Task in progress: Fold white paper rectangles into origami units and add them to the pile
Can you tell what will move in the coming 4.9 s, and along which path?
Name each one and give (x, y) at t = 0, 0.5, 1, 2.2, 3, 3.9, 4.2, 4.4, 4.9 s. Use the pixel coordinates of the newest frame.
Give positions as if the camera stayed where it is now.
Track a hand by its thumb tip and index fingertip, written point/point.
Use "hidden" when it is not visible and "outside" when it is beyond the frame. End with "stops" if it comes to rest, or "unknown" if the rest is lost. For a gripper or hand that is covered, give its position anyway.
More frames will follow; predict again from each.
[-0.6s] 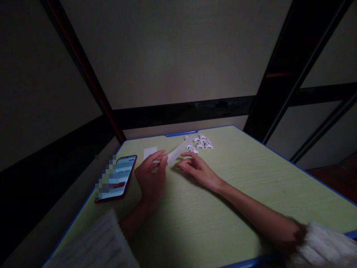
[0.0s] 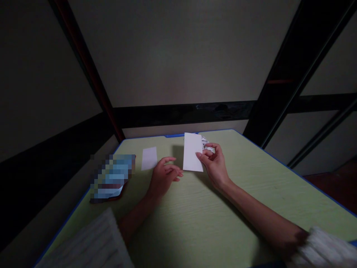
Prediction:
white paper rectangle: (193, 152) (172, 170) (178, 168) (183, 168) (184, 168) (184, 169) (183, 169) stops
left hand: (180, 168)/(175, 160) (167, 159)/(167, 160) (178, 168)/(178, 165) (180, 166)/(183, 164) (180, 165)/(183, 167) (179, 166)/(180, 172) (179, 165)/(179, 171) (179, 164)/(180, 169) (176, 164)/(176, 171)
right hand: (197, 154)/(206, 147) (184, 169)/(179, 172) (185, 167)/(190, 172) (188, 164)/(192, 168) (188, 162)/(191, 167) (186, 165)/(194, 164) (188, 165)/(185, 158) (187, 165)/(184, 159) (186, 166)/(184, 162)

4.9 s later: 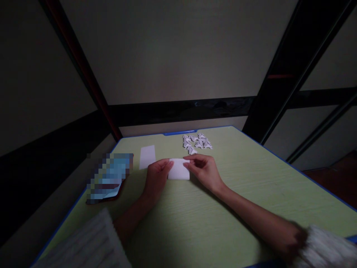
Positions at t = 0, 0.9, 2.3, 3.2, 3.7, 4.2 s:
white paper rectangle: (179, 169) (186, 183) (183, 167) (185, 166) (185, 172) (189, 185)
left hand: (174, 162)/(175, 170) (184, 174)/(181, 184) (180, 168)/(178, 178) (185, 171)/(183, 180) (182, 168)/(184, 170) (183, 173)/(181, 179)
right hand: (184, 164)/(182, 160) (185, 170)/(180, 173) (185, 161)/(188, 163) (193, 152)/(195, 158) (190, 160)/(194, 166) (186, 168)/(190, 172)

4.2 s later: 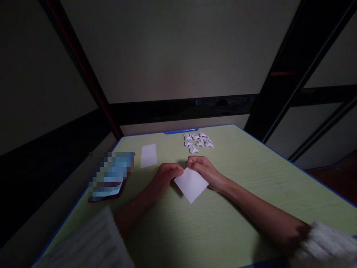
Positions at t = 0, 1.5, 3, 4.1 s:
white paper rectangle: (191, 184) (177, 175) (182, 163) (183, 163)
left hand: (184, 171)/(182, 178) (174, 161)/(172, 170) (178, 161)/(180, 160) (180, 164)/(180, 159)
right hand: (187, 166)/(192, 170) (187, 167)/(189, 174) (188, 159)/(190, 160) (185, 160)/(191, 155)

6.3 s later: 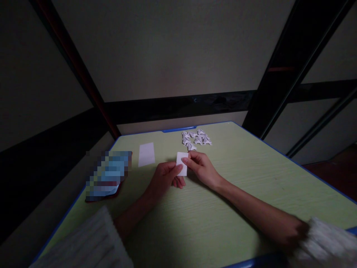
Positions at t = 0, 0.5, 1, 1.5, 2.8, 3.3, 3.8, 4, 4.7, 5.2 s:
white paper rectangle: (182, 164) (176, 158) (178, 166) (180, 166) (175, 165) (176, 159) (187, 165) (186, 167) (185, 173) (184, 162)
left hand: (184, 166)/(184, 177) (177, 159)/(175, 171) (174, 159)/(178, 166) (178, 168)/(180, 172) (168, 159)/(168, 167) (168, 157)/(168, 164) (179, 165)/(184, 160) (180, 169)/(186, 169) (182, 169)/(180, 176) (179, 163)/(178, 170)
right hand: (182, 159)/(190, 167) (179, 160)/(187, 175) (186, 164)/(180, 167) (187, 169)/(180, 169) (191, 164)/(188, 167) (182, 160)/(183, 161) (184, 156)/(186, 161) (183, 158)/(184, 163) (185, 160)/(191, 170) (190, 151)/(193, 160)

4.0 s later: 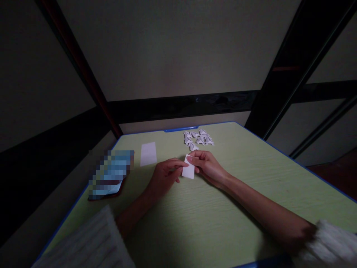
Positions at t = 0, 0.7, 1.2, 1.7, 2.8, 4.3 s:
white paper rectangle: (189, 167) (188, 172) (187, 161) (181, 174) (188, 162) (183, 168)
left hand: (183, 168)/(189, 169) (185, 168)/(183, 176) (182, 163)/(181, 169) (180, 161)/(178, 170) (189, 171)/(185, 171) (180, 159)/(176, 154)
right hand: (186, 157)/(187, 163) (188, 160)/(194, 169) (194, 150)/(196, 160) (182, 167)/(184, 173) (184, 160)/(189, 169) (183, 165)/(191, 168)

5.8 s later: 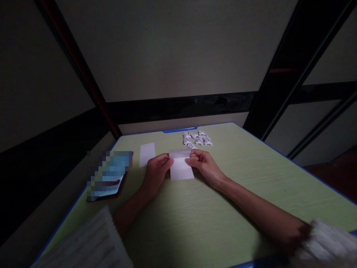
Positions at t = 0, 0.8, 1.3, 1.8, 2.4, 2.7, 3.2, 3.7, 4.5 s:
white paper rectangle: (181, 165) (181, 167) (180, 167) (179, 163) (182, 164) (179, 160) (182, 159) (180, 157) (180, 165)
left hand: (175, 161)/(178, 159) (179, 162)/(179, 163) (179, 162)/(178, 165) (179, 163)/(178, 158) (178, 163)/(184, 158) (175, 163)/(183, 156) (177, 166)/(187, 158) (173, 163)/(178, 155) (182, 165)/(181, 172)
right hand: (185, 162)/(187, 160) (184, 160)/(188, 160) (184, 160)/(187, 161) (183, 161)/(186, 160) (186, 157)/(194, 153) (189, 154)/(187, 159) (179, 165)/(178, 163) (182, 161)/(182, 165) (184, 171)/(190, 171)

